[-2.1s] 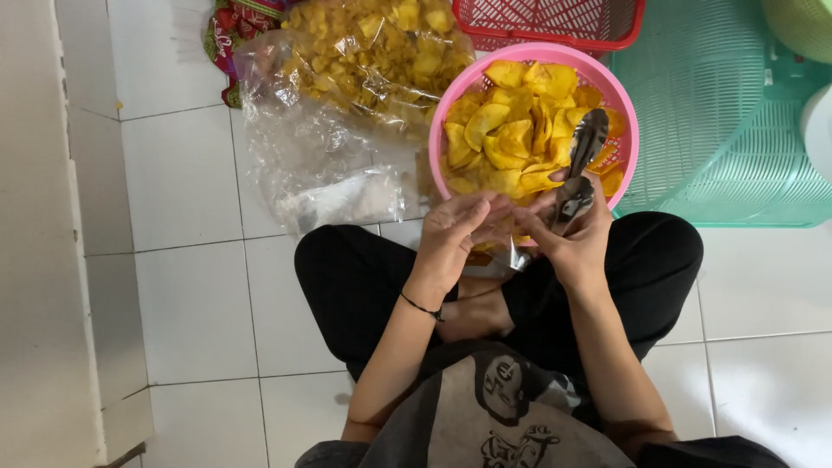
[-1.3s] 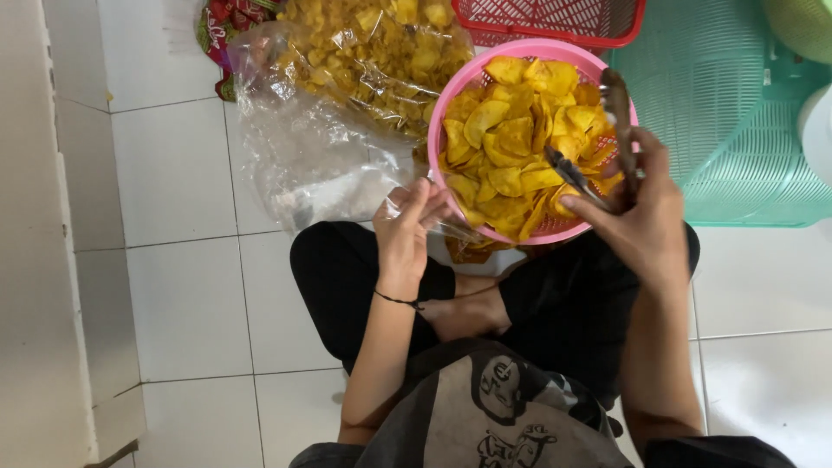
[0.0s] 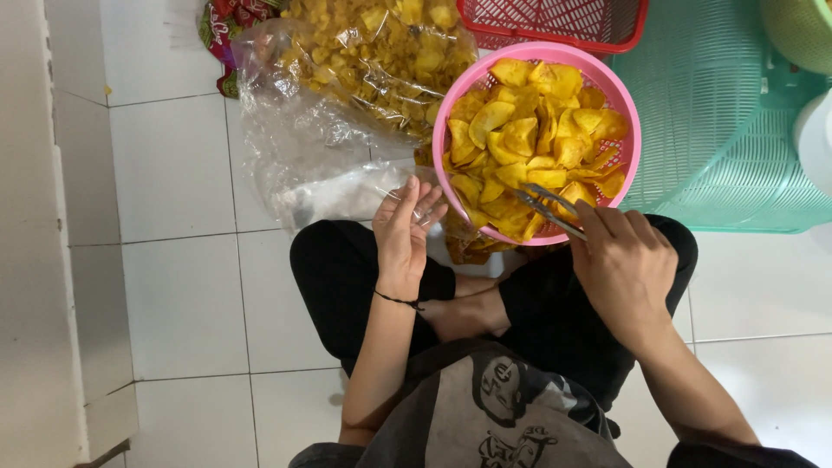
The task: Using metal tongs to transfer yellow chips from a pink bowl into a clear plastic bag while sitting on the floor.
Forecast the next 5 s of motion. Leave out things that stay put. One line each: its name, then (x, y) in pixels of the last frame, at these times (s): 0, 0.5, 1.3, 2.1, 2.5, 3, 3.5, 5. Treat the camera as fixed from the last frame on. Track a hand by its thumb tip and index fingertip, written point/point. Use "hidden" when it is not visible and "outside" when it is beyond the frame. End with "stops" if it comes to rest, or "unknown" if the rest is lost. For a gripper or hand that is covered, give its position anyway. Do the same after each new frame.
metal tongs: (556, 212) (595, 219) (593, 220) (594, 211) (591, 208) (580, 208) (586, 216) (554, 216)
small clear plastic bag: (406, 195) (411, 193) (431, 169) (438, 168) (444, 167) (455, 159) (437, 155) (439, 182)
yellow chip: hidden (522, 196) (518, 213) (515, 196) (512, 193) (500, 189) (481, 187) (461, 181)
left hand: (413, 179)/(414, 190) (418, 183)/(422, 183) (473, 187)/(456, 188) (471, 179)/(466, 171) (473, 183)/(462, 177) (500, 192)/(491, 168) (462, 175)/(452, 164) (508, 208)/(509, 178)
right hand: (576, 229)/(580, 203) (595, 237)/(612, 201) (601, 246)/(602, 214) (598, 234)/(605, 202) (595, 229)/(607, 198) (583, 234)/(588, 198) (599, 250)/(601, 210) (569, 245)/(563, 215)

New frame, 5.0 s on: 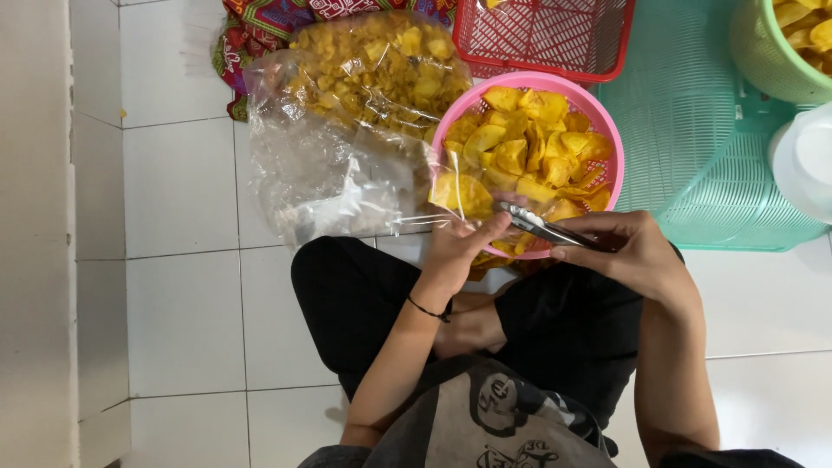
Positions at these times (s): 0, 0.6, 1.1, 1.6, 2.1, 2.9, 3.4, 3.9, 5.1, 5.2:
metal tongs: (549, 229) (534, 239) (517, 243) (526, 245) (556, 254) (662, 286) (669, 282) (666, 292) (549, 231) (534, 232)
small clear plastic bag: (439, 195) (450, 207) (448, 217) (457, 214) (467, 218) (488, 244) (489, 258) (486, 260) (428, 217) (433, 220)
yellow chip: (460, 195) (450, 205) (439, 201) (439, 204) (441, 206) (422, 205) (421, 200) (422, 201) (365, 186) (369, 186)
left hand: (505, 221)/(506, 193) (449, 206)/(443, 138) (466, 204)/(481, 184) (445, 188)/(463, 180) (421, 183)/(434, 179) (418, 200)/(449, 191) (435, 206)/(458, 178) (446, 218)/(458, 184) (352, 197)/(388, 190) (362, 200)/(417, 182)
right hand: (564, 257)/(558, 229) (542, 270)/(536, 242) (537, 275)/(527, 252) (540, 274)/(528, 243) (579, 286)/(565, 251) (664, 334)/(680, 270) (674, 306)/(697, 262) (675, 322)/(689, 274) (595, 253)/(595, 223) (581, 241)/(578, 221)

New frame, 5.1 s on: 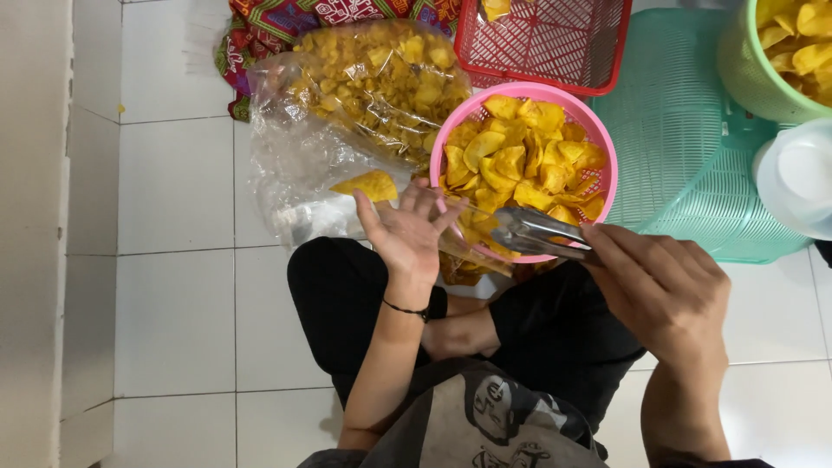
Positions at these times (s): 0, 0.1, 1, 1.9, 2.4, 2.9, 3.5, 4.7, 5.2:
metal tongs: (549, 234) (534, 234) (589, 213) (525, 220) (575, 220) (610, 244) (593, 271) (551, 267) (565, 268)
small clear plastic bag: (429, 218) (434, 221) (424, 218) (417, 220) (419, 220) (423, 219) (439, 234) (477, 247) (493, 249)
yellow chip: (368, 186) (373, 186) (372, 203) (361, 217) (361, 219) (364, 216) (387, 204) (420, 210) (426, 212)
yellow chip: hidden hidden hidden hidden (506, 197) (534, 223) (510, 267) (474, 241) (464, 230)
left hand: (356, 196)/(390, 191) (365, 199)/(419, 184) (346, 198)/(348, 182) (333, 203)/(350, 197) (337, 215)/(339, 210) (340, 212)/(341, 204) (365, 200)/(365, 179) (396, 198)/(402, 179) (406, 200)/(417, 179)
right hand: (593, 256)/(594, 226) (580, 244)/(578, 224) (615, 236)/(627, 197) (551, 223)/(534, 210) (581, 240)/(587, 205) (602, 267)/(621, 228) (614, 288)/(617, 248) (591, 279)/(575, 252) (621, 291)/(605, 254)

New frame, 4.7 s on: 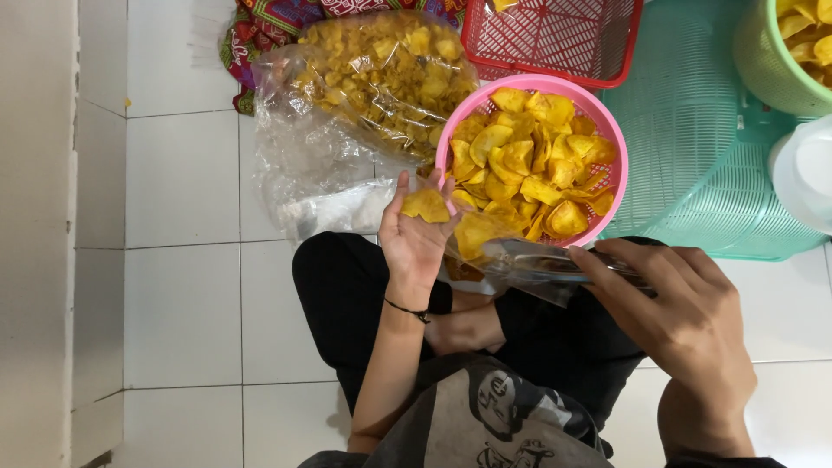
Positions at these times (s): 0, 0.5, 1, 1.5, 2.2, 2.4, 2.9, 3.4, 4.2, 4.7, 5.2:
metal tongs: (556, 264) (571, 264) (588, 267) (730, 268) (559, 227) (529, 223) (535, 251) (538, 231) (561, 234) (673, 257) (664, 272)
small clear plastic bag: (481, 243) (498, 245) (485, 238) (476, 265) (441, 213) (427, 203) (426, 206) (427, 210) (430, 212) (452, 213) (466, 214)
yellow chip: (424, 205) (430, 207) (417, 204) (436, 219) (388, 216) (377, 211) (368, 211) (364, 213) (368, 211) (385, 203) (399, 194)
yellow chip: (478, 237) (468, 226) (439, 214) (446, 224) (402, 211) (389, 204) (386, 205) (386, 208) (390, 207) (409, 201) (424, 200)
yellow chip: hidden hidden hidden hidden hidden hidden hidden hidden (480, 209) (572, 212) (555, 230)
left hand: (400, 193)/(405, 174) (410, 195)/(421, 173) (403, 197)/(403, 175) (414, 203)/(436, 187) (369, 216)/(374, 202) (358, 206)/(365, 193) (352, 202)/(354, 193) (345, 206)/(353, 196) (354, 211)/(356, 198) (366, 199)/(376, 188) (388, 195)/(380, 172)
right hand: (597, 276)/(581, 249) (628, 288)/(612, 251) (639, 303)/(633, 254) (695, 314)/(754, 235) (579, 237)/(582, 214) (553, 239)/(553, 212) (544, 274)/(543, 239) (559, 247)/(562, 229) (574, 255)/(581, 222) (663, 283)/(702, 245) (659, 301)/(680, 261)

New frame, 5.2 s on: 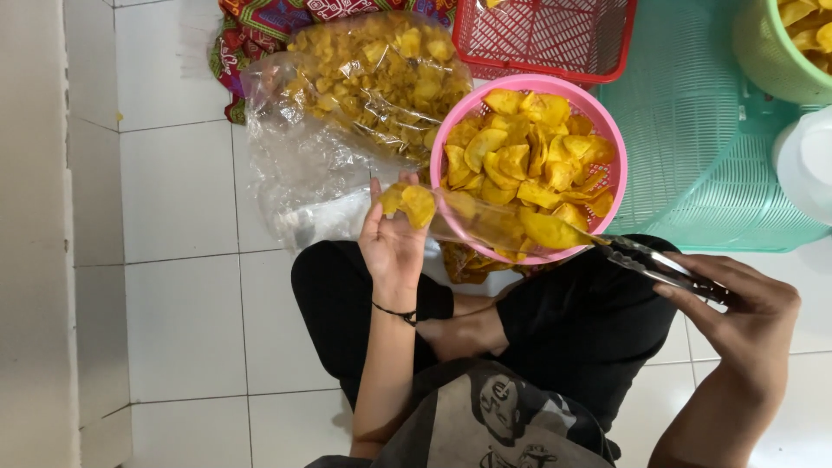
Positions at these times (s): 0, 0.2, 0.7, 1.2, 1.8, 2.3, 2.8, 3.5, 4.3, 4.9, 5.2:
metal tongs: (663, 270) (655, 273) (623, 251) (623, 242) (580, 191) (571, 185) (548, 195) (587, 207) (624, 192) (641, 168) (567, 157)
small clear plastic bag: (462, 217) (462, 219) (473, 215) (476, 213) (473, 166) (472, 160) (472, 164) (476, 175) (462, 168) (464, 177) (457, 184)
yellow chip: (393, 199) (389, 200) (400, 201) (408, 197) (406, 149) (406, 143) (405, 145) (408, 154) (392, 158) (395, 171) (386, 178)
yellow chip: (419, 204) (419, 206) (437, 206) (442, 205) (441, 159) (439, 155) (437, 161) (437, 169) (417, 166) (419, 180) (414, 185)
yellow chip: (551, 230) (541, 239) (519, 214) (516, 222) (483, 173) (479, 162) (470, 171) (472, 173) (450, 167) (452, 179) (447, 185)
left hand: (381, 201)/(374, 178) (389, 203)/(376, 178) (409, 208)/(379, 174) (407, 199)/(387, 175) (417, 152)/(395, 115) (422, 148)/(435, 114) (423, 150)/(434, 123) (420, 160)/(433, 129) (398, 160)/(410, 129) (397, 171)/(409, 147) (399, 176)/(401, 151)
right hand: (659, 300)/(679, 258) (653, 299)/(669, 260) (621, 276)/(636, 239) (629, 264)/(637, 229) (580, 213)/(595, 174) (582, 208)/(589, 178) (560, 221)/(566, 185) (596, 241)/(610, 195) (637, 229)/(648, 180) (576, 200)/(588, 189) (524, 203)/(566, 183)

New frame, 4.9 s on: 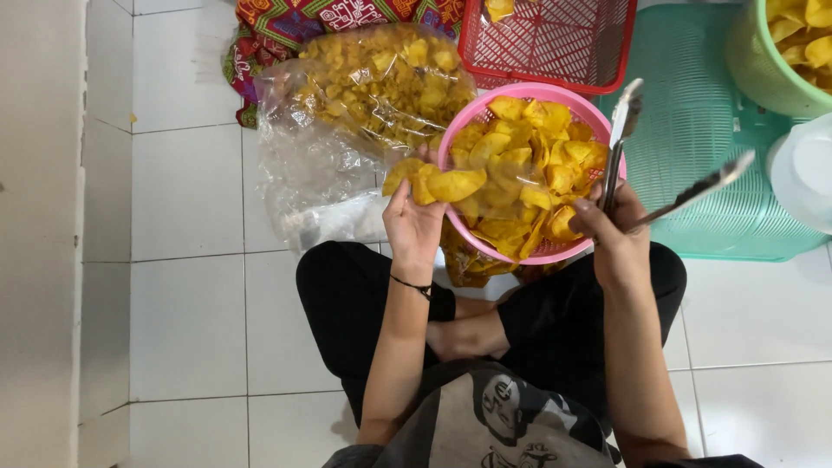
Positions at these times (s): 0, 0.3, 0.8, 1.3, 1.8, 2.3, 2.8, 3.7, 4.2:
metal tongs: (642, 175) (571, 163) (633, 165) (640, 164) (678, 128) (667, 113) (665, 112) (624, 197) (613, 207)
small clear plastic bag: (468, 182) (463, 189) (467, 187) (471, 188) (499, 209) (505, 200) (479, 185) (455, 183) (441, 178)
yellow chip: (456, 185) (452, 190) (453, 188) (461, 189) (487, 212) (498, 219) (478, 213) (442, 216) (432, 216)
left hand: (403, 175)/(415, 152) (405, 180)/(407, 156) (406, 181)/(404, 159) (403, 178)/(412, 161) (435, 203)/(442, 188) (471, 255)/(466, 214) (491, 253)/(495, 218) (448, 244)/(443, 197) (433, 245)/(431, 206)
right hand: (578, 206)/(590, 195) (528, 208)/(569, 189) (554, 192)/(584, 189) (559, 187)/(591, 188) (579, 178)/(615, 167) (566, 155)/(602, 137) (622, 124)/(590, 138) (606, 214)/(655, 179) (617, 219)/(645, 192)

